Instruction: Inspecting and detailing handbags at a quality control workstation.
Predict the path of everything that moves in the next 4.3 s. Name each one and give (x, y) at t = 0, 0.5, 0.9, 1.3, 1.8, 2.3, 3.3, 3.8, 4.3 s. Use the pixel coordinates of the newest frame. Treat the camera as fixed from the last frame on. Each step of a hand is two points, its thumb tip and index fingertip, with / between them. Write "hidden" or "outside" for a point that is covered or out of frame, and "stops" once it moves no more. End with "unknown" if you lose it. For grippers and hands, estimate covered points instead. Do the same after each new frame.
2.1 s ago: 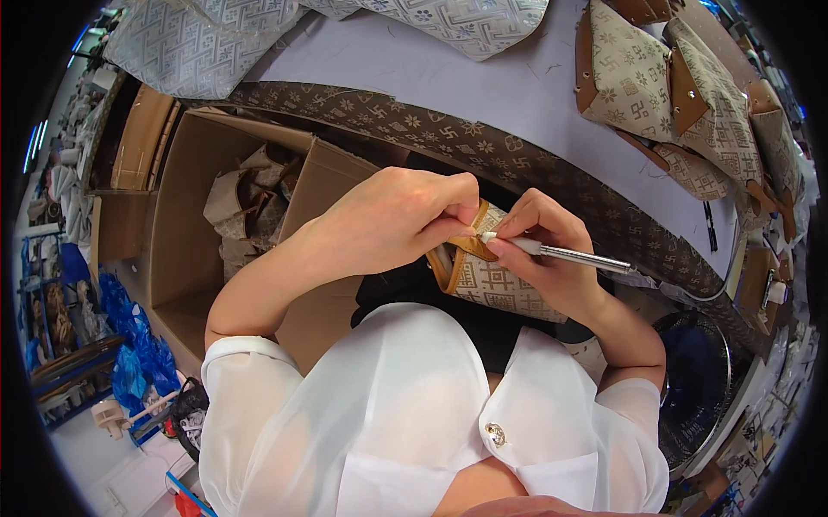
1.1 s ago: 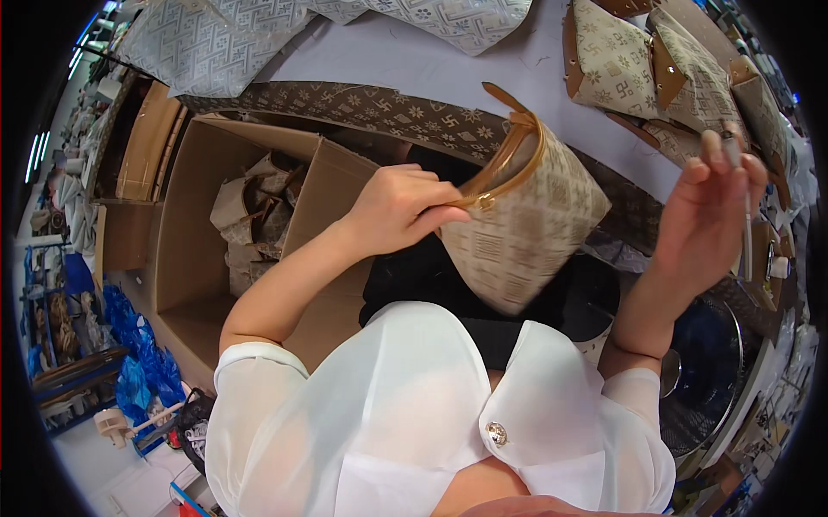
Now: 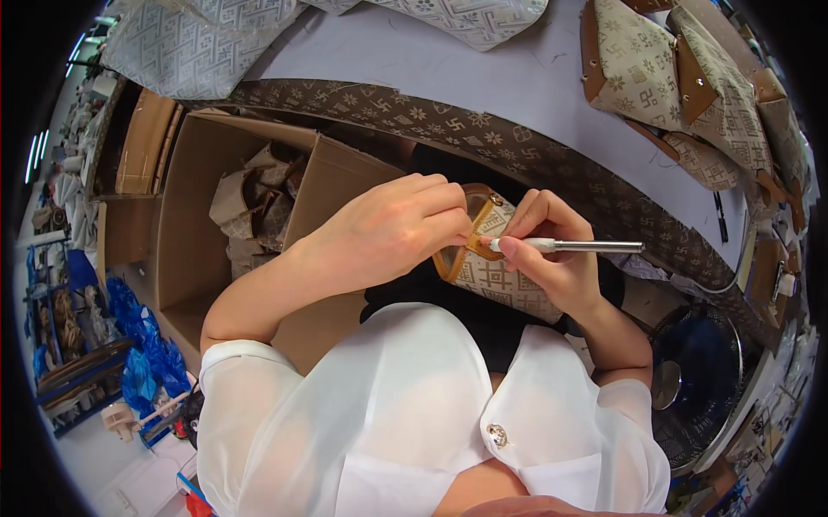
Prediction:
silver craft knife with white grip: (564, 246) (555, 256) (551, 259) (553, 260) (560, 257) (559, 256) (732, 351) (758, 375) (634, 210)
beige square-patterned handbag with tan straps: (499, 265) (498, 266) (497, 267) (496, 268) (498, 269) (498, 267) hidden hidden (286, 173)
beige square-patterned handbag with tan straps: (722, 97) (722, 97) (722, 97) (722, 97) (722, 97) (722, 97) (716, 129) (647, 164) (545, 259)
left hand: (453, 250)/(461, 233) (446, 253)/(447, 239) (455, 247)/(447, 232) (462, 247)/(452, 231) (469, 240)/(461, 225) (469, 237)/(462, 216) (746, 155)/(764, 150) (712, 135)/(681, 80) (521, 235)/(519, 211)
right hand: (506, 242)/(520, 240) (493, 254)/(506, 252) (488, 258)/(502, 254) (490, 258)/(505, 254) (499, 252)/(512, 249) (497, 247)/(511, 246) (745, 330)/(740, 323) (768, 381)/(761, 370) (600, 196)/(604, 199)

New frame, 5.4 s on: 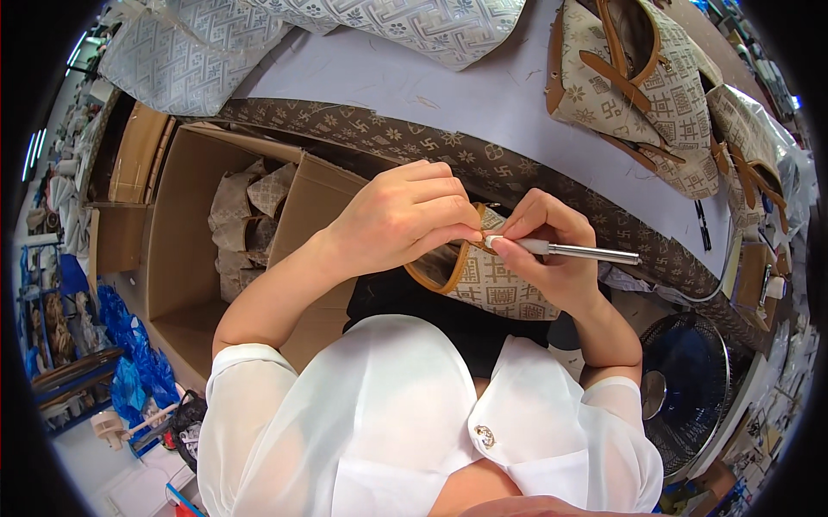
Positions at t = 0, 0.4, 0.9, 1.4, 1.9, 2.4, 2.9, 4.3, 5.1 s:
silver craft knife with white grip: (561, 249) (564, 248) (568, 227) (563, 234) (577, 223) (732, 208) (547, 258) (561, 253) (544, 266)
beige square-patterned handbag with tan straps: (492, 274) (493, 274) (496, 274) (495, 272) (491, 270) (498, 282) (473, 290) stops
left hand: (470, 238)/(465, 223) (473, 236)/(470, 222) (475, 226)/(472, 222) (479, 223)/(472, 222) (429, 197)/(424, 187) (427, 265)/(419, 265) (450, 217)/(451, 211) (456, 251)/(456, 235) (459, 245)/(455, 242)
right hand: (493, 244)/(513, 241) (497, 243)/(515, 242) (511, 223)/(526, 225) (501, 232)/(517, 229) (523, 215)/(533, 219) (755, 215)/(744, 215) (490, 254)/(505, 254) (506, 242)/(520, 245) (482, 257)/(498, 258)

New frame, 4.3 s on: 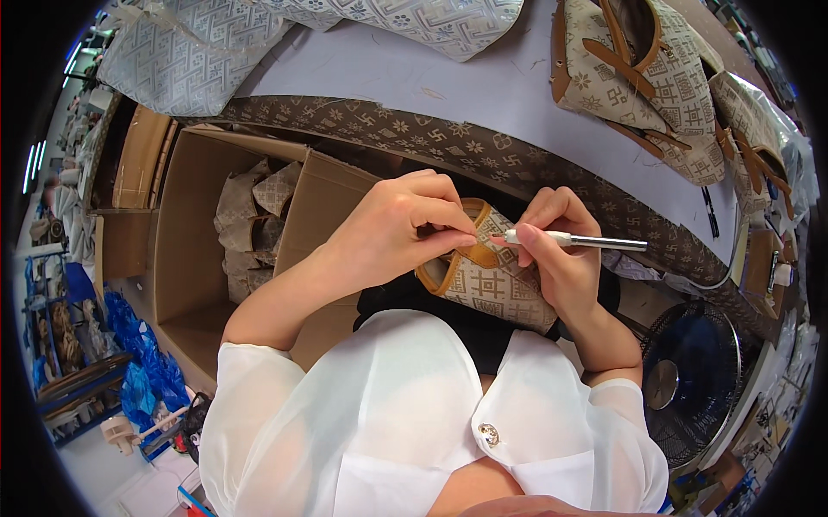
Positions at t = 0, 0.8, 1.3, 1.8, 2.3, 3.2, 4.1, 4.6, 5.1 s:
silver craft knife with white grip: (573, 240) (557, 254) (689, 274) (728, 302) (768, 329) (570, 209) (550, 242) stops
beige square-patterned handbag with tan straps: (492, 274) (488, 276) (441, 237) hidden hidden (276, 188) stops
beige square-patterned handbag with tan straps: (666, 74) (666, 74) (666, 74) (679, 60) (576, 286) (502, 241) (488, 235) stops
left hand: (468, 241)/(468, 225) (471, 235)/(466, 233) (394, 246)/(421, 209) (631, 66)/(684, 85) (518, 227)/(584, 213) (466, 227)/(477, 212) (470, 217)/(472, 204) (478, 202)/(480, 193) (485, 204)/(488, 193)
right hand: (518, 231)/(532, 234) (495, 247)/(510, 247) (682, 237)/(678, 239) (738, 270)/(725, 283) (782, 337)/(766, 340) (525, 203)/(536, 204) (490, 231)/(503, 227) (499, 219)/(512, 220) (498, 221)/(509, 221)

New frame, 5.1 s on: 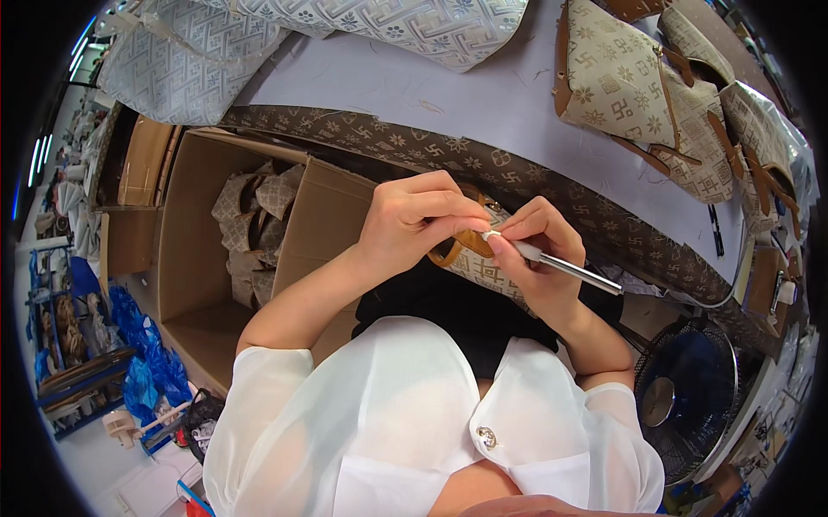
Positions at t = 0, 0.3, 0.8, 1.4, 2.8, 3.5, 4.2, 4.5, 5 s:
silver craft knife with white grip: (551, 261) (562, 257) (576, 257) (549, 262) (565, 267) (555, 273) (560, 277) (559, 277) (578, 273)
beige square-patterned handbag with tan straps: (489, 258) (489, 258) (488, 273) (486, 266) (484, 303) (490, 291) (492, 289) (491, 288) (490, 279)
left hand: (480, 224)/(484, 213) (462, 193)/(462, 173) (461, 250)/(445, 224) (467, 229)/(455, 223) (486, 212)/(483, 244) (458, 259)/(462, 252) (464, 253)/(461, 244) unknown
right hand: (494, 241)/(505, 241) (511, 233)/(521, 239) (535, 235)/(543, 241) (490, 248)/(506, 249) (527, 253)/(537, 256) (491, 264)/(509, 266) (495, 259)/(515, 262) (496, 258)/(513, 263) (521, 249)/(534, 253)

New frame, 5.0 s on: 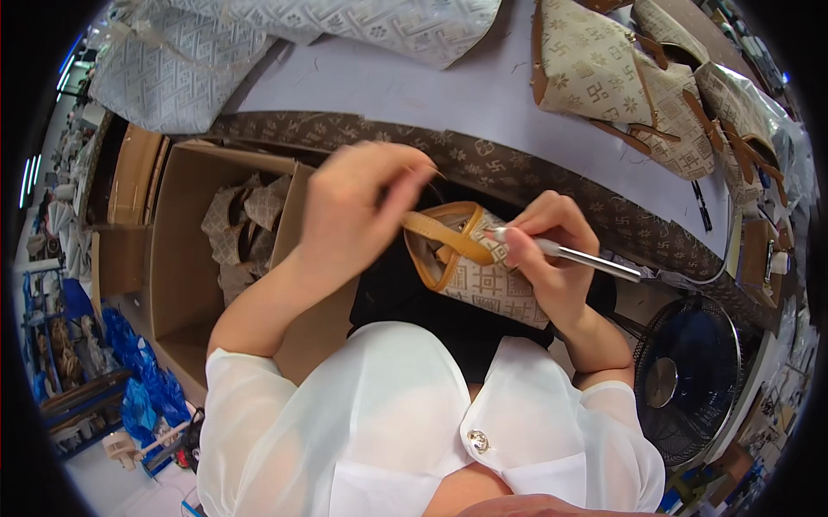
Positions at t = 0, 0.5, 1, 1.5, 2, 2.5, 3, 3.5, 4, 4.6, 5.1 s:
silver craft knife with white grip: (567, 253) (713, 286) (729, 315) (661, 232) (563, 229) (547, 247) (555, 247) (547, 245) (586, 236) (717, 263) (521, 222)
beige square-patterned handbag with tan straps: (481, 269) (267, 211) stops
cream flower-patterned handbag with tan straps: (591, 65) (591, 65) (610, 94) (511, 264) (490, 276) (488, 274) (489, 275) (487, 274) (499, 270) (511, 295) (476, 276)
left hand: (444, 211)/(444, 192) (266, 174)/(272, 140) (666, 98)/(655, 65) (475, 256)/(466, 256) (436, 241)/(452, 221) (447, 236)/(458, 224) (457, 232)/(461, 218) (452, 226)/(455, 219) (401, 224)/(388, 202) (476, 264)/(475, 263) (425, 263)/(439, 224)
right hand: (509, 235)/(521, 238) (716, 251)/(715, 255) (739, 288)/(728, 300) (642, 212)/(637, 217) (503, 223)/(518, 228) (482, 245)/(498, 244) (484, 243)/(504, 244) (483, 241)/(499, 240) (525, 212)/(536, 217) (745, 266)/(733, 271) (477, 218)/(488, 221)

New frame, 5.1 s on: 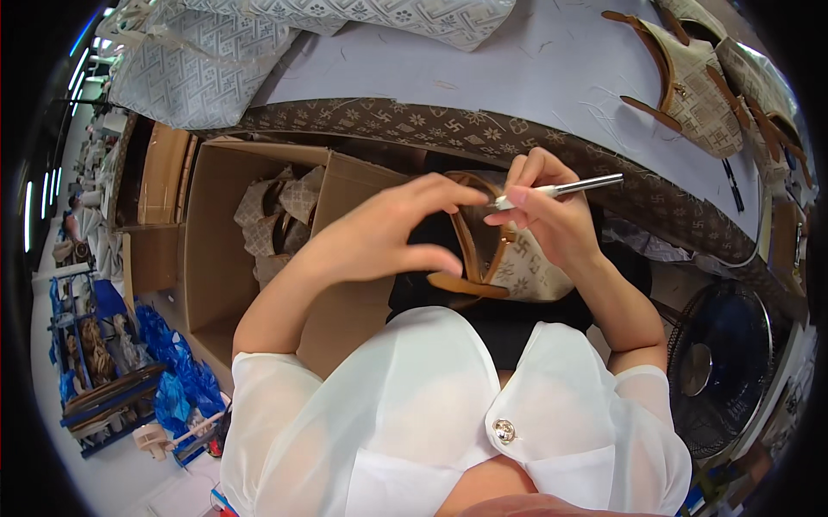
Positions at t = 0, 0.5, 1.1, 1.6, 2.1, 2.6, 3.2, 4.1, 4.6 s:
silver craft knife with white grip: (559, 190) (642, 204) (584, 211) (570, 227) (579, 220) (586, 209) (573, 224) (735, 245) (743, 258)
cream flower-patterned handbag with tan straps: (515, 248) (531, 237) (516, 236) (511, 235) (511, 234) (512, 236) (511, 236) (279, 178) hidden
left hand: (464, 234)/(477, 195) (490, 234)/(507, 204) (479, 217)/(484, 204) (486, 206)/(488, 200) (485, 193)/(486, 186) (485, 201)/(484, 197) (495, 197)/(492, 197) (255, 114)/(255, 47) outside
right hand: (515, 187)/(526, 190) (618, 183)/(617, 192) (522, 206)/(538, 211) (509, 221)/(523, 219) (514, 210)/(533, 211) (531, 198)/(547, 201) (515, 214)/(527, 214) (725, 203)/(727, 209) (741, 220)/(736, 231)

